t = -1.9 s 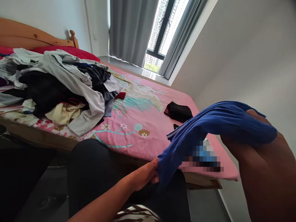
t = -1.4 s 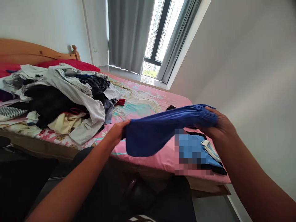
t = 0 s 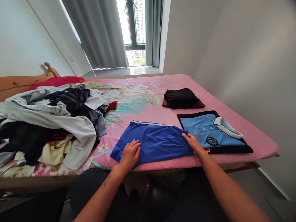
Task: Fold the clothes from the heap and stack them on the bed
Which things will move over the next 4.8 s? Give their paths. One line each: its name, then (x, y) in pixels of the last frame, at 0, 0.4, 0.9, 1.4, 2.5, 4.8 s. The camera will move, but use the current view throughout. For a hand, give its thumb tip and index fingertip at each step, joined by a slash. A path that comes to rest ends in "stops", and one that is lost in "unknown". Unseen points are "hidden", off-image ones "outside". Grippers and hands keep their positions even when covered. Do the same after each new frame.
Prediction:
blue shorts with white stripes: (153, 143) (149, 142) (140, 144) (131, 147) (136, 148) (147, 163)
left hand: (140, 149)/(142, 145) (167, 138)/(163, 128) (157, 139)/(156, 131) (133, 167)/(137, 163) (148, 132)/(150, 125) unknown
right hand: (182, 134)/(182, 136) (182, 135)/(183, 134) (167, 126)/(171, 122) (133, 130)/(142, 125) (147, 157)/(154, 152) (171, 158)/(160, 154)

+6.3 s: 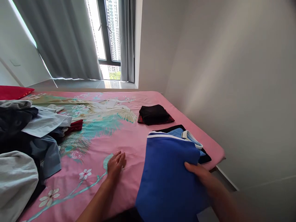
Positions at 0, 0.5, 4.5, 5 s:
blue shorts with white stripes: (169, 176) (148, 172) (156, 114) (156, 114)
light grey trousers: (16, 179) (16, 179) (16, 179) (1, 155)
left hand: (126, 152)/(127, 152) (116, 187)/(121, 172) (50, 179)/(53, 165) (19, 192)/(14, 198)
right hand: (183, 162)/(176, 156) (142, 148)/(141, 148) unknown

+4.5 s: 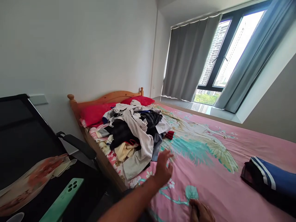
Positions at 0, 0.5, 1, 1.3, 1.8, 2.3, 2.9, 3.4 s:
light grey trousers: (141, 137) (147, 129) (186, 221) outside outside outside outside outside
left hand: (170, 163)/(173, 155) (172, 163)/(166, 163) unknown

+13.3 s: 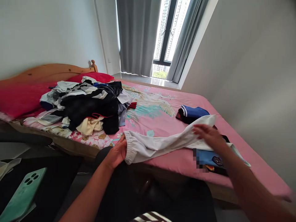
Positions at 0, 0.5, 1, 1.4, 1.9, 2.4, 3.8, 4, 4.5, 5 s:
light grey trousers: (160, 145) (158, 144) (162, 147) (163, 147) (170, 148) (180, 160) (173, 157) (174, 162) (213, 93) (212, 0)
left hand: (127, 140)/(129, 132) (151, 167)/(154, 164) (150, 168)/(147, 159) (144, 158)/(147, 158) (143, 170)/(149, 160) (168, 181)/(167, 181) (137, 169)/(145, 163) (144, 178)/(152, 173) (179, 44)/(177, 46) unknown
right hand: (197, 128)/(197, 127) (165, 157)/(163, 155) (177, 156)/(174, 156) (180, 166)/(175, 156) (194, 165)/(193, 161) (209, 184)/(206, 178) (213, 195)/(207, 181) (207, 193)/(200, 176) (288, 42)/(288, 33) unknown

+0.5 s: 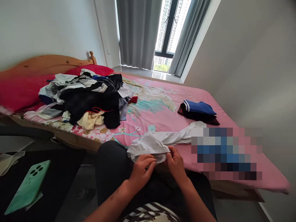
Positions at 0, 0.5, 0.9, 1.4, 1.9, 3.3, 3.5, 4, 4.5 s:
light grey trousers: (160, 139) (164, 142) (164, 142) (172, 143) (182, 155) (176, 152) (177, 157) (224, 85) outside
left hand: (153, 161)/(156, 158) (151, 162)/(148, 154) (146, 153)/(148, 153) (145, 164)/(151, 155) (170, 175)/(169, 175) (139, 164)/(146, 157) (146, 172)/(154, 167) (189, 25)/(186, 28) unknown
right hand: (167, 152)/(165, 150) (179, 151)/(176, 151) (181, 160)/(177, 151) (197, 160)/(195, 156) (212, 179)/(208, 172) (215, 188)/(209, 175) (209, 187)/(202, 171) outside unknown

